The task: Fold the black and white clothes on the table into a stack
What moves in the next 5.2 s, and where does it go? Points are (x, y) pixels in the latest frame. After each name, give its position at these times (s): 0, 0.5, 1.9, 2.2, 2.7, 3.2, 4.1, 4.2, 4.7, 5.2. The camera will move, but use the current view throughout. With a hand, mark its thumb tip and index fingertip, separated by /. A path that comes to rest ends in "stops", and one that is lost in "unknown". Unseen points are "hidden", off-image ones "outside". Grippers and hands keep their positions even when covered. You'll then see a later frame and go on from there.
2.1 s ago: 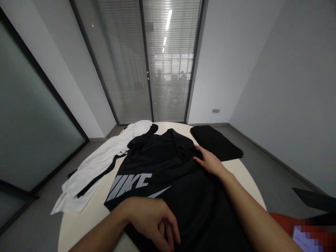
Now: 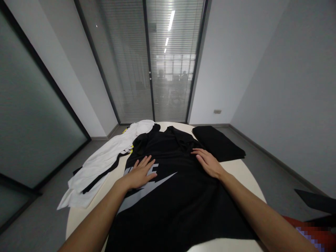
black Nike T-shirt: (173, 170) (172, 171) (172, 183) stops
left hand: (156, 174)/(155, 160) (161, 160)/(155, 160) (161, 158)/(157, 148) (165, 163)/(162, 154) (163, 157)/(159, 147) (147, 147)/(145, 141) (148, 150)/(147, 145) (146, 148)/(145, 142) (145, 145)/(144, 131) (158, 155)/(155, 148)
right hand: (197, 155)/(191, 154) (185, 153)/(188, 157) (181, 150)/(185, 148) (174, 142)/(171, 140) (167, 141)/(170, 139) (184, 140)/(182, 138) (186, 137)/(183, 134) (186, 138)/(183, 134) (179, 146)/(182, 137) (199, 127)/(199, 126)

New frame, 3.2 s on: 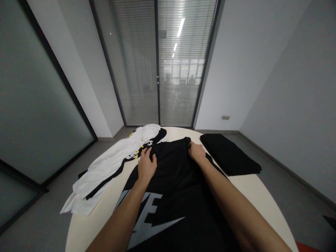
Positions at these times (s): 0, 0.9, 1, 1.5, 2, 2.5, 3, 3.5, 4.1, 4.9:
left hand: (153, 155)/(151, 147) (153, 157)/(152, 152) (152, 155)/(150, 149) (151, 152)/(151, 138) (164, 163)/(161, 155) (164, 163)/(161, 155) (164, 163)/(161, 155) (161, 164)/(158, 155) (159, 163)/(157, 155) (158, 164)/(157, 156)
right hand: (192, 148)/(189, 146) (194, 146)/(191, 142) (193, 147)/(191, 142) (186, 154)/(189, 145) (209, 136)/(208, 134) (194, 155)/(195, 149) (198, 152)/(195, 152) (188, 153)/(189, 149) (186, 154)/(190, 147) (196, 148)/(192, 145)

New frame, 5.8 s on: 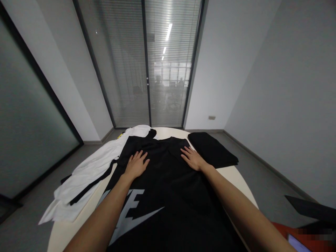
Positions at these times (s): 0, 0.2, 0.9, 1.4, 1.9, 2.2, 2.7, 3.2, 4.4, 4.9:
left hand: (148, 160)/(147, 153) (155, 160)/(154, 153) (172, 178)/(173, 167) (171, 177)/(172, 167) (167, 175)/(167, 167) (165, 174)/(167, 166) (161, 173)/(165, 166) (172, 184)/(181, 182) outside unknown
right hand: (181, 155)/(181, 150) (181, 155)/(181, 149) (189, 150)/(190, 147) (187, 153)/(190, 151) (179, 165)/(181, 158) (170, 161)/(171, 155) (171, 165)/(170, 159) (178, 164)/(172, 160) (180, 167)/(173, 168) (173, 171)/(166, 168)

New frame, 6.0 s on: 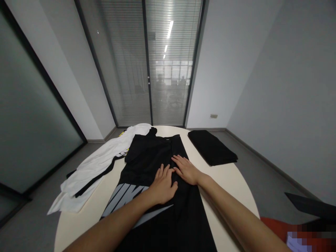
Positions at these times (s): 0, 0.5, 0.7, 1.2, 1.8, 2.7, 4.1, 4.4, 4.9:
left hand: (174, 181)/(173, 170) (172, 177)/(169, 165) (173, 178)/(171, 165) (180, 186)/(179, 170) (180, 185)/(179, 170) (182, 184)/(179, 169) (135, 158)/(134, 152) (135, 157)/(136, 152) (136, 158)/(137, 156)
right hand: (174, 169)/(171, 159) (176, 168)/(173, 158) (177, 167)/(174, 158) (173, 144)/(177, 142) (175, 140)/(178, 136) (174, 150)/(177, 147) (152, 145)/(154, 144) (151, 142)/(152, 143) (149, 142)/(153, 140)

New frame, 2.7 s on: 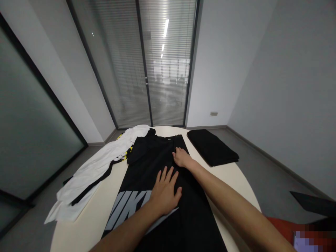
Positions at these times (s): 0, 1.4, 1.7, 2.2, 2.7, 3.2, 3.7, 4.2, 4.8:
left hand: (181, 187)/(178, 172) (132, 161)/(131, 155) (132, 161)/(133, 155) (133, 162)/(135, 159) (137, 161)/(138, 160) (133, 160)/(133, 156) (131, 161)/(134, 156) (133, 156)/(130, 152) (134, 158)/(129, 153)
right hand: (173, 151)/(176, 148) (150, 147)/(153, 146) (148, 144)/(150, 145) (147, 144)/(151, 142) (145, 135)/(147, 139) (148, 146)/(150, 141) (145, 151)/(146, 148) (142, 156)/(147, 150) (143, 158)/(145, 152)

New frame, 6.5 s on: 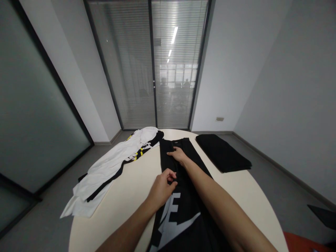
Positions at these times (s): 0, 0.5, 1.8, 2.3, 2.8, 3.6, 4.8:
black Nike T-shirt: (186, 191) (186, 190) (184, 187) (188, 188) (187, 188) (191, 196) (191, 196)
left hand: (175, 183)/(175, 179) (183, 196)/(182, 180) (177, 205)/(181, 206) (185, 211)/(189, 206) (185, 225)/(190, 191) (194, 230)/(199, 198) (194, 229)/(196, 191)
right hand: (167, 153)/(168, 149) (173, 150)/(172, 145) (177, 155)/(176, 152) (180, 155)/(177, 151) (181, 156)/(185, 150) (181, 157)/(183, 159) (178, 148)/(178, 145)

